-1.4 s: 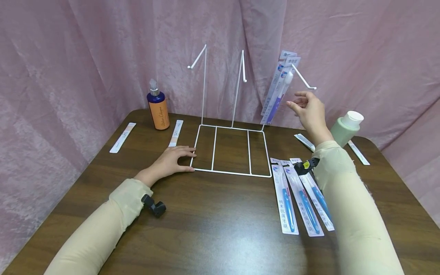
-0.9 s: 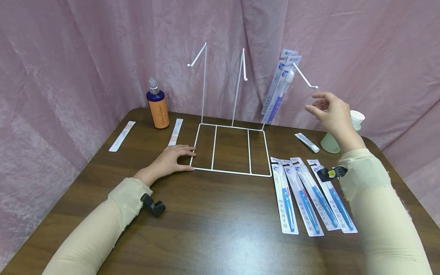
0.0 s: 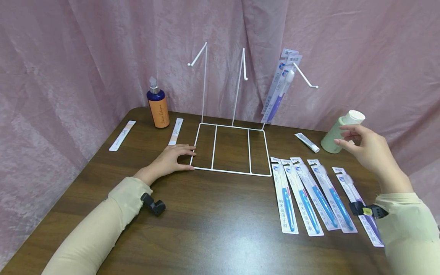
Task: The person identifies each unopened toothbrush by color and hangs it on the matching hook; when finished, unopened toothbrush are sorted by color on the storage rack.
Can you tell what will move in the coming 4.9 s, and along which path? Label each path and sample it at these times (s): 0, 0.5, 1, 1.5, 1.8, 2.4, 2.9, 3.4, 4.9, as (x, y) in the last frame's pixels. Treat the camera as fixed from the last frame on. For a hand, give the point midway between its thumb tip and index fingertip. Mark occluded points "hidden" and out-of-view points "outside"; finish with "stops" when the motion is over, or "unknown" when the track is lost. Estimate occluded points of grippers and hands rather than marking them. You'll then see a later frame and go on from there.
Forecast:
packaged purple toothbrush: (357, 200) (357, 200) (357, 200) (357, 200) (357, 200) (359, 204) (359, 204) (358, 203) (371, 176)
right hand: (334, 135) (342, 155) (350, 173) (351, 186) (350, 191) (351, 194) (352, 194) (352, 192) (368, 166)

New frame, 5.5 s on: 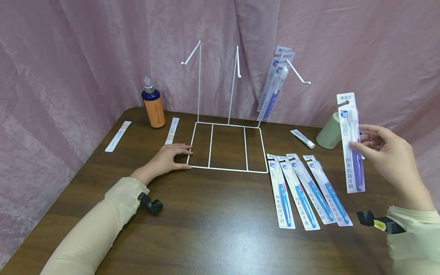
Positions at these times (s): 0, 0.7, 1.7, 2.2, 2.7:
packaged purple toothbrush: (351, 143) (327, 120) (305, 122) (298, 116) hidden
right hand: (351, 136) (327, 116) (308, 117) (299, 112) unknown

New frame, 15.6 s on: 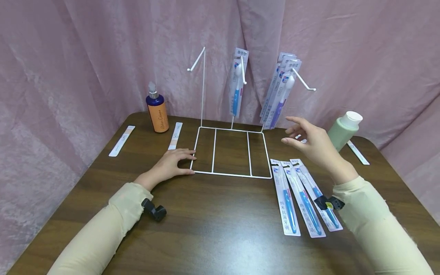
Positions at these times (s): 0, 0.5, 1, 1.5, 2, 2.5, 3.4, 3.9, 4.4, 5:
packaged blue toothbrush: (316, 193) (316, 193) (316, 193) (316, 193) (316, 193) (317, 193) (320, 193) (337, 176) (343, 152) (304, 132)
right hand: (282, 129) (303, 155) (313, 177) (311, 184) (310, 188) (311, 188) (315, 186) (335, 171) (342, 150) (304, 134)

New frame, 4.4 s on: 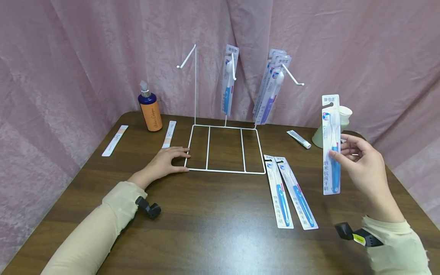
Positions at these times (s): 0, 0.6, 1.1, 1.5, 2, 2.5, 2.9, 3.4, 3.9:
packaged blue toothbrush: (331, 145) (293, 126) (258, 115) (245, 113) (238, 109) (234, 101) (233, 95) (232, 90) hidden
right hand: (332, 144) (294, 129) (261, 118) (248, 116) (240, 111) (235, 104) (234, 97) (232, 91) unknown

